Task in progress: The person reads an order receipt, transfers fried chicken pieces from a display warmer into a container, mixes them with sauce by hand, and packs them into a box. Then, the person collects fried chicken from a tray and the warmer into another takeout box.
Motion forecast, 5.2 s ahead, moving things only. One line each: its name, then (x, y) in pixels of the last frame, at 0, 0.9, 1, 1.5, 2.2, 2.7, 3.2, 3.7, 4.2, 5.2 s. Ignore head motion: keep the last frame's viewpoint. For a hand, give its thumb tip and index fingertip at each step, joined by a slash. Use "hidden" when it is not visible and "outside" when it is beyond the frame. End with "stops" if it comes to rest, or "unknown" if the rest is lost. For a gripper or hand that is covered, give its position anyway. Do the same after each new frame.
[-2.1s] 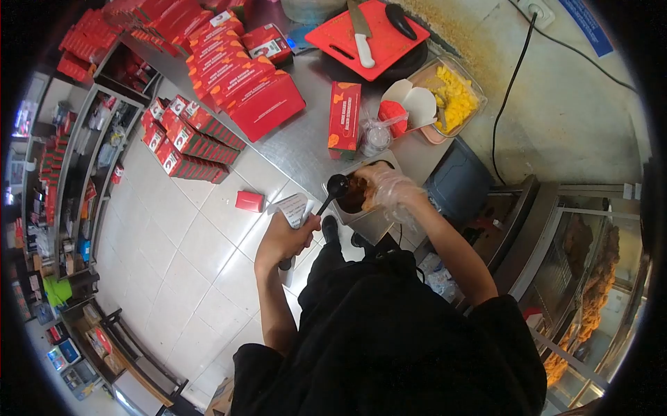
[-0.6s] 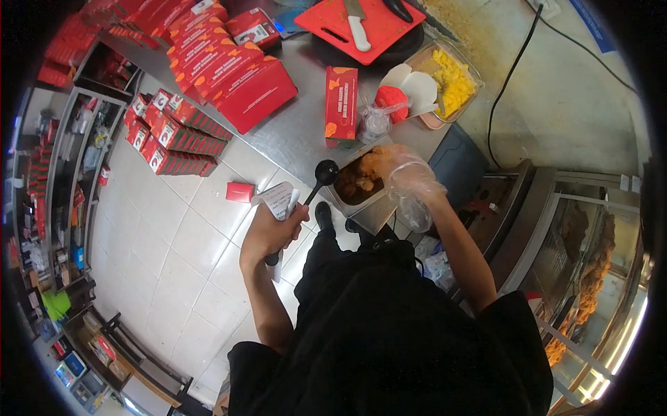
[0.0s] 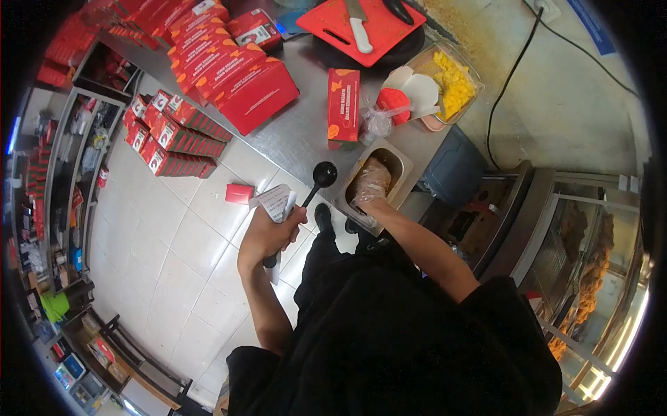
black ladle: (315, 190) (335, 171) (339, 167) (358, 154) (350, 176) (352, 193) hidden hidden hidden (299, 388)
small steel sauce pan: (374, 182) (374, 182) (374, 182) (374, 182) (374, 182) (374, 182) (374, 182) (374, 182) (374, 182) (319, 387)
sauced fried chicken pieces: (373, 177) (413, 150) (431, 112) (407, 86) (406, 96) (406, 96) (406, 96) (406, 96) (406, 96) hidden
long paper receipt: (273, 204) (314, 183) (321, 174) (355, 150) (344, 172) (351, 188) (403, 187) (413, 206) (398, 196) (319, 382)
short paper receipt: hidden hidden hidden hidden hidden hidden hidden hidden (345, 166) (351, 355)
left hand: (305, 209)/(300, 221) (325, 192)/(321, 205) (329, 190)/(325, 203) (350, 176)/(347, 188) (343, 194)/(337, 205) (345, 209)/(335, 208) (384, 201)/(385, 192) (382, 164)/(379, 164) (367, 154)/(376, 160) (345, 362)/(355, 352)
right hand: (361, 175)/(365, 170) (422, 162)/(413, 145) (440, 125)/(429, 104) (440, 96)/(428, 88) (440, 100)/(433, 91) (395, 168)/(395, 164) (353, 169)/(351, 169) (348, 172)/(345, 167) (393, 195)/(386, 182) (305, 390)/(312, 386)

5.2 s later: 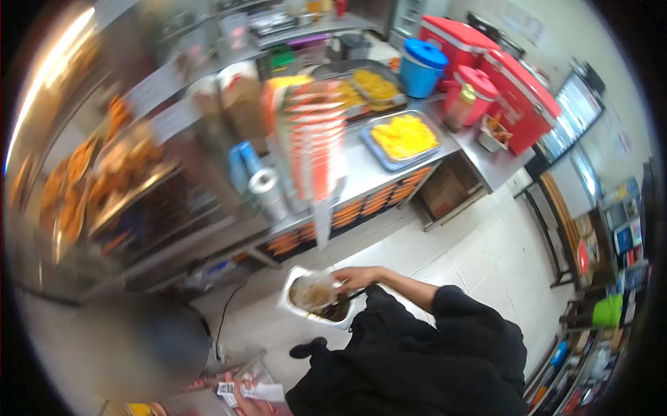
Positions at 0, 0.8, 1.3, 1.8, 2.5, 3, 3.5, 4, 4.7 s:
small steel sauce pan: (316, 296) (499, 157) stops
sauced fried chicken pieces: hidden hidden hidden hidden outside (164, 415) outside outside hidden
red folding takeout box: outside outside outside outside outside (163, 412) outside outside outside
long paper receipt: (265, 392) (458, 134) (360, 229) (178, 401) outside stops
short paper receipt: (226, 393) (449, 125) (295, 310) outside outside (209, 411) outside outside outside
left hand: (236, 385)/(230, 373) (432, 106)/(455, 97) (294, 225)/(337, 155) (161, 412)/(151, 394) outside (210, 408)/(207, 414) outside outside outside
right hand: (339, 295)/(330, 289) (504, 165)/(499, 168) (411, 215)/(394, 218) (208, 405)/(212, 401) outside (149, 405)/(153, 402) outside outside outside

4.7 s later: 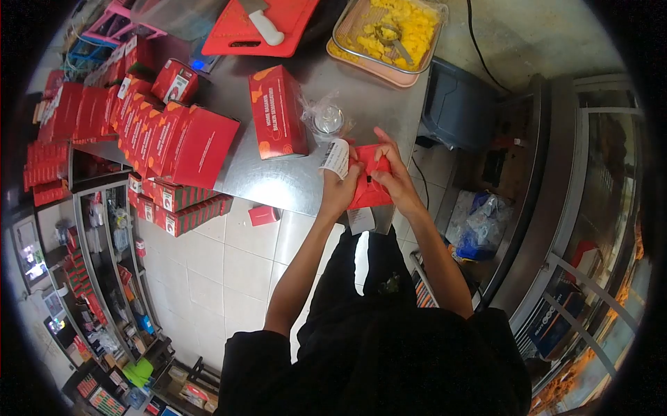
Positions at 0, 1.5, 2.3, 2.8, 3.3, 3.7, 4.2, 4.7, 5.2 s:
red folding takeout box: (369, 175) (365, 177) (347, 158) stops
short paper receipt: (336, 157) (334, 155) (379, 254) (428, 403) outside outside outside outside outside
left hand: (358, 165)/(355, 149) (353, 157)/(358, 154) (386, 240)/(403, 227) (428, 407)/(440, 400) outside outside outside outside outside
right hand: (371, 172)/(376, 159) (363, 170)/(366, 159) (404, 284)/(408, 279) outside outside outside outside outside outside

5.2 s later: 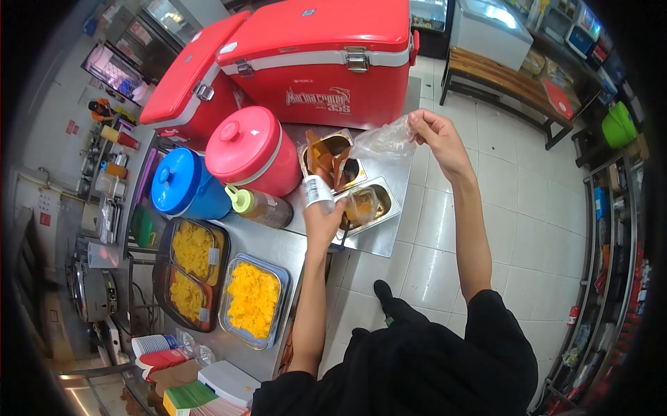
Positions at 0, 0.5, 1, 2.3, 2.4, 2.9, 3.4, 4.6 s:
short paper receipt: (317, 191) (241, 260) outside outside outside outside outside outside
left hand: (348, 201)/(322, 174) (263, 252)/(261, 236) (244, 415)/(250, 414) outside outside outside outside outside
right hand: (410, 115)/(407, 130) (300, 231)/(288, 220) outside/(199, 407) (215, 413)/(202, 397) outside outside/(140, 412) outside outside

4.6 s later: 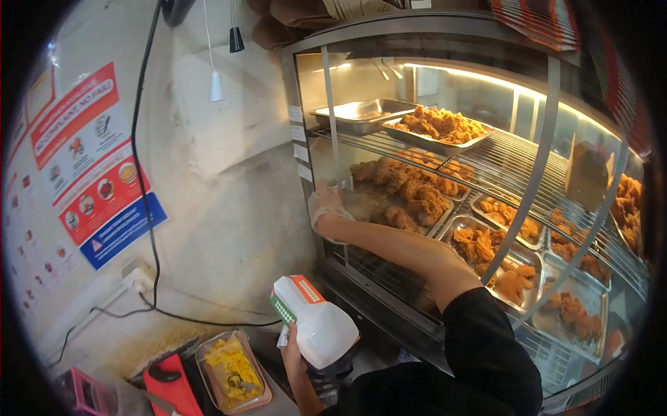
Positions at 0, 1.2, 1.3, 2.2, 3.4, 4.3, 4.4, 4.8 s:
short paper receipt: (283, 336) (264, 314) (270, 347) hidden outside hidden hidden outside
white clamshell box with orange and green print: (314, 320) (311, 318) (322, 352) outside hidden hidden hidden outside
large steel tray with crumbs: (365, 114) (339, 219) (337, 250) outside outside outside outside outside
crispy fried chicken strips: hidden (317, 258) (334, 303) outside hidden hidden hidden outside
sliding glass warmer door: (422, 177) (497, 288) stops
left hand: (292, 326)/(298, 321) (277, 302)/(284, 297) (282, 335)/(286, 326) outside unknown
right hand: (329, 210)/(334, 204) (394, 274)/(383, 263) (410, 305)/(396, 297) outside unknown

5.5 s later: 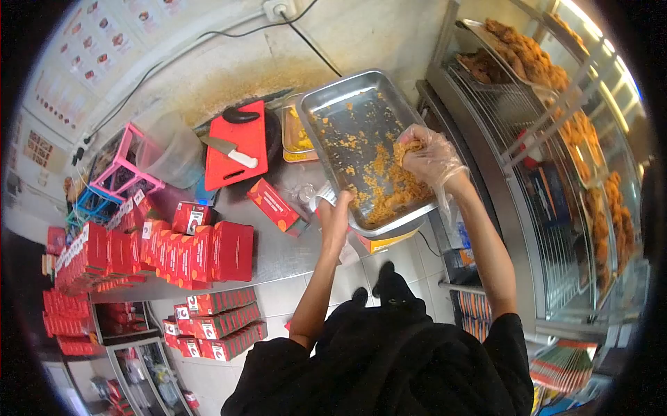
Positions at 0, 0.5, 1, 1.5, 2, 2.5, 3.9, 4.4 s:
short paper receipt: (324, 197) (289, 146) (225, 165) (207, 175) (187, 186) (181, 194) hidden (203, 182)
white clamshell box with orange and green print: (388, 239) (349, 164) (270, 151) (255, 157) (199, 161) (195, 164) (240, 126) (233, 149)
large steel tray with crumbs: (370, 152) (317, 94) (233, 118) (219, 135) (198, 117) (217, 132) outside hidden
crispy fried chicken strips: (407, 152) (331, 137) (259, 107) (248, 106) (207, 137) (213, 157) (261, 139) (257, 153)
left hand: (348, 191)/(350, 186) (306, 134)/(305, 134) (236, 147)/(240, 152) (230, 157)/(232, 163) (193, 172)/(187, 167) (186, 178)/(181, 174) (223, 132)/(220, 123) (216, 161)/(210, 154)
right hand: (410, 165)/(407, 153) (345, 133)/(335, 124) (260, 113)/(256, 111) (242, 107)/(244, 101) (211, 139)/(205, 138) (232, 104)/(234, 99) (555, 1)/(550, 4) outside

